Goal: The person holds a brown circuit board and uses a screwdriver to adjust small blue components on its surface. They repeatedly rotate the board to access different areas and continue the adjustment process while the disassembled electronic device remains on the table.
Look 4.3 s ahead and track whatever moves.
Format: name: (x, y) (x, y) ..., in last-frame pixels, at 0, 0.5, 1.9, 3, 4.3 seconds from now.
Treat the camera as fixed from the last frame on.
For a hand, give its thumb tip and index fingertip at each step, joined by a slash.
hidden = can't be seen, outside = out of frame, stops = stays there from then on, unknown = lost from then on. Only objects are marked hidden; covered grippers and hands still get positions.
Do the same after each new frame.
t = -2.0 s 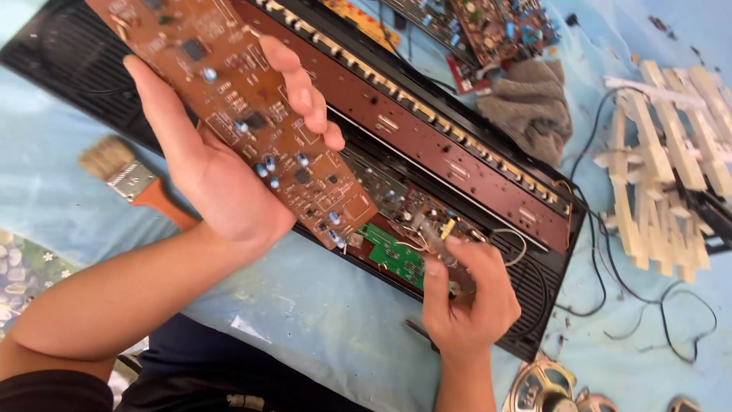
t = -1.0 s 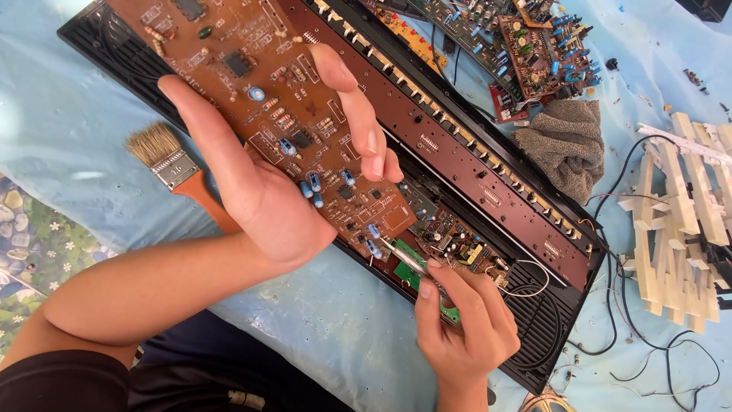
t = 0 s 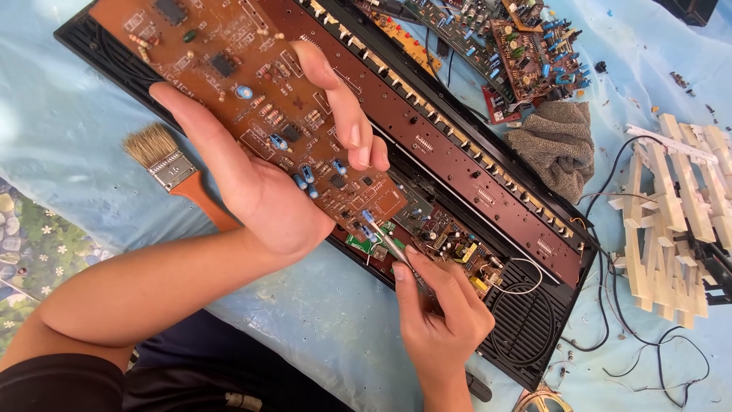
brown circuit board with blue capacitors: (263, 109) (280, 118) (389, 202) (392, 196) (443, 195)
clear-handled screwdriver: (409, 268) (453, 283) (471, 303) (473, 311) (508, 310)
left hand: (167, 111)/(332, 82) (182, 102)/(337, 78) (332, 358)/(453, 194) (334, 195)/(381, 224) (360, 142)/(394, 65)
right hand: (401, 264)/(410, 257) (448, 287)/(464, 269) (394, 290)/(463, 260) (404, 292)/(471, 264) (439, 285)/(506, 261)

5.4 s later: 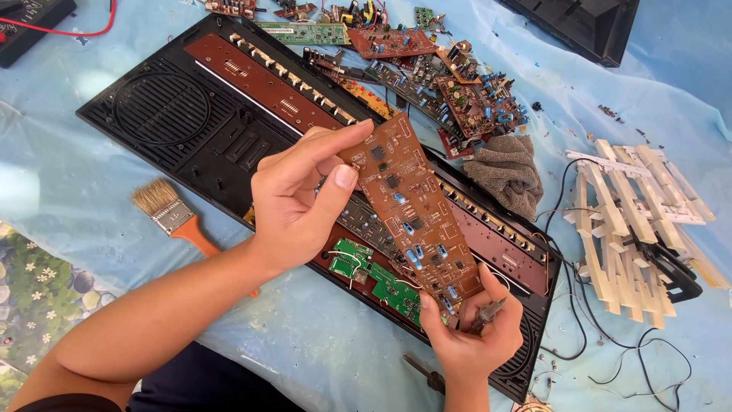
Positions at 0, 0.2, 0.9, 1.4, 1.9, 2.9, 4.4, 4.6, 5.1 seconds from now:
brown circuit board with blue capacitors: (409, 212) (408, 212) (425, 212) (430, 213) (426, 214) (425, 218) (443, 221) (445, 219) (448, 214)
clear-handled screwdriver: (486, 315) (485, 315) (503, 318) (505, 322) (489, 322) (499, 313) (518, 306) stops
left hand: (349, 167)/(361, 126) (342, 167)/(358, 131) (365, 164)/(374, 136) (365, 163)/(377, 137) (354, 169)/(360, 137) (353, 173)/(367, 143) (369, 160)/(369, 146) (372, 158)/(374, 150) (383, 169)/(380, 155)
right hand: (425, 293)/(480, 270) (425, 293)/(480, 270) (442, 289)/(504, 276) (449, 290)/(514, 278) (440, 289)/(503, 281) (452, 285)/(505, 270) (467, 288)/(519, 271) stops

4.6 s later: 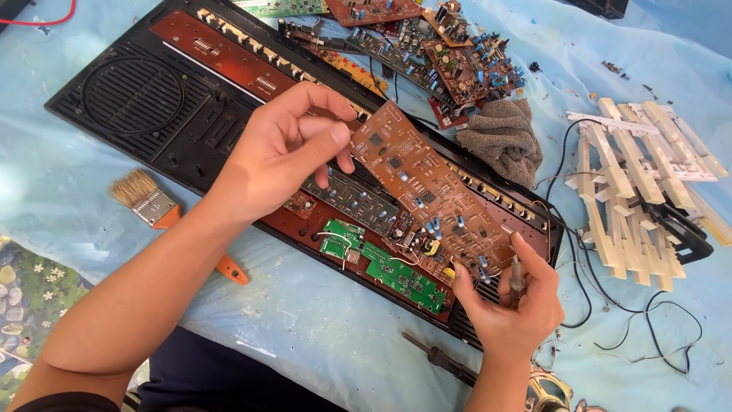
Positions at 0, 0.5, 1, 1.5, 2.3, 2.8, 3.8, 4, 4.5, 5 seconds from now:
brown circuit board with blue capacitors: (432, 192) (435, 188) (363, 190) (322, 174) (340, 197) (367, 214) (386, 254) (385, 255) (361, 264) (401, 230)
clear-handled screwdriver: (517, 279) (515, 280) (470, 278) (461, 267) (450, 268) (461, 261) (491, 264) (493, 264) (474, 261) (541, 278)
left hand: (346, 131)/(349, 122) (359, 142)/(357, 127) (349, 209)/(403, 155) (267, 155)/(368, 173) (286, 189)/(397, 203) (333, 174)/(412, 202) (408, 235)/(406, 286) (412, 245)/(409, 284) (396, 205)/(398, 267) (290, 137)/(424, 176)
right hand: (462, 263)/(518, 242) (463, 264)/(517, 241) (412, 277)/(453, 237) (471, 281)/(446, 242) (433, 268)/(422, 253) (464, 273)/(456, 254) (486, 271)/(483, 255) (487, 271)/(487, 256) (463, 267)/(462, 237) (512, 272)/(518, 260)

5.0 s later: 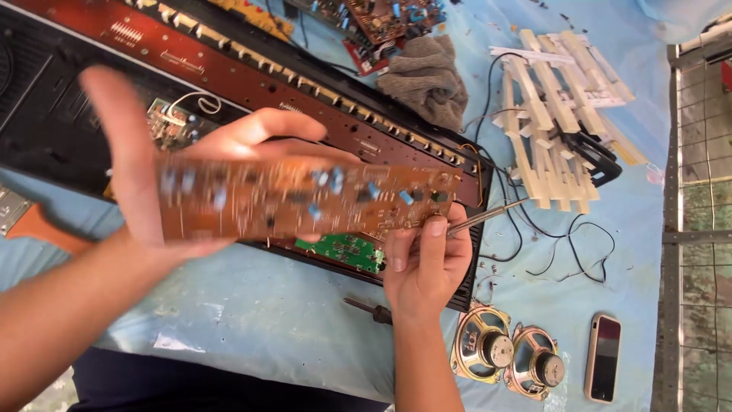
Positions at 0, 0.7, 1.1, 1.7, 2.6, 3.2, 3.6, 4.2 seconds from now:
brown circuit board with blue capacitors: (303, 199) (217, 172) (90, 133) (60, 137) (55, 144) (88, 156) (90, 152) (109, 162)
clear-handled screwdriver: (463, 225) (385, 232) (348, 228) (302, 246) (296, 247) (298, 242) (295, 242) (311, 243)
left hand: (105, 98)/(310, 132) (127, 170)/(240, 117) (14, 122)/(208, 149) (18, 180)/(211, 164) (12, 193)/(191, 164) (45, 182)/(201, 159) (53, 182)/(198, 154) (72, 208)/(221, 173)
right hand: (435, 224)/(440, 211) (366, 244)/(359, 257) (347, 239)/(343, 223) (301, 242)/(295, 231) (287, 244)/(293, 241) (288, 241)/(292, 247) (285, 237)/(289, 238) (300, 241)/(305, 235)

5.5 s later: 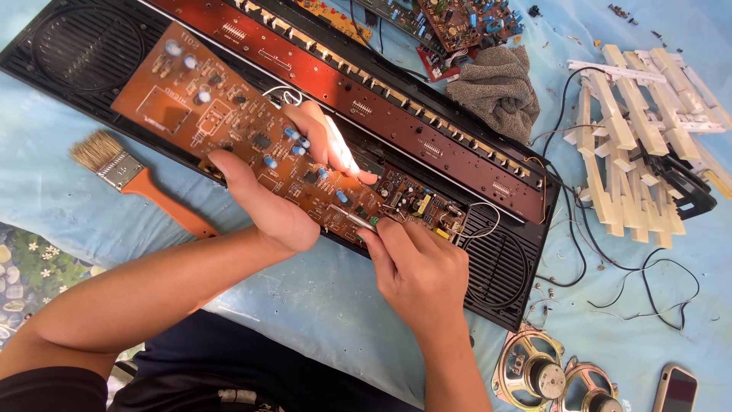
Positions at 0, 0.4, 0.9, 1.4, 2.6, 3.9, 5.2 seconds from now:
brown circuit board with blue capacitors: (249, 137) (249, 132) (276, 153) (231, 125) (224, 136) (288, 154) (277, 154)
clear-handled screwdriver: (375, 233) (374, 232) (367, 233) (376, 226) (369, 229) (482, 284) (412, 322)
left hand: (218, 157)/(324, 162) (213, 147)/(321, 157) (240, 162)/(331, 158) (188, 147)/(315, 146) (180, 165)/(315, 157) (246, 141)/(346, 186) (235, 161)/(342, 189)
right hand: (365, 230)/(383, 237) (365, 231)/(380, 239) (357, 228)/(379, 238) (380, 228)/(379, 239) (365, 231)/(374, 227) (516, 317)/(483, 235) (395, 286)/(372, 274)

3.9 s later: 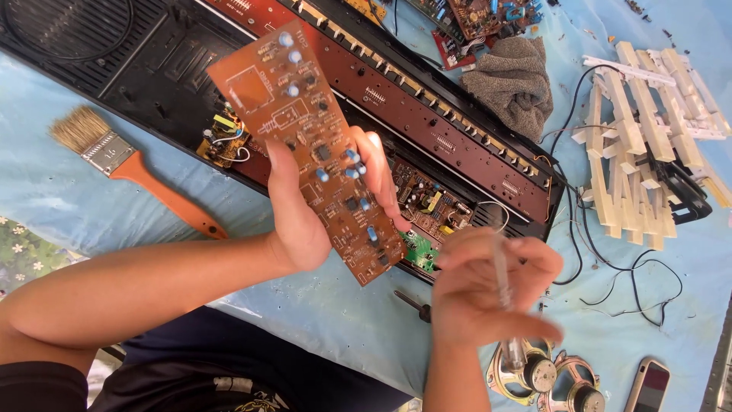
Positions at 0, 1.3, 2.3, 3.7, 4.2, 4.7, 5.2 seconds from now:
brown circuit board with blue capacitors: (315, 158) (302, 158) (298, 160) (315, 169) (315, 169) (313, 168) (310, 162)
clear-handled screwdriver: (506, 300) (431, 336) (431, 329) (455, 317) (454, 319) (442, 319) (447, 322)
left hand: (272, 145)/(372, 192) (259, 167)/(368, 196) (260, 180)/(369, 205) (284, 194)/(380, 219) (285, 192)/(380, 220) (285, 189)/(377, 215) (278, 183)/(376, 214)
right hand: (540, 336)/(508, 249) (416, 299)/(388, 281) (417, 292)/(387, 279) (437, 273)/(398, 276) (439, 276)/(396, 280) (429, 282)/(388, 284) (432, 282)/(390, 281)

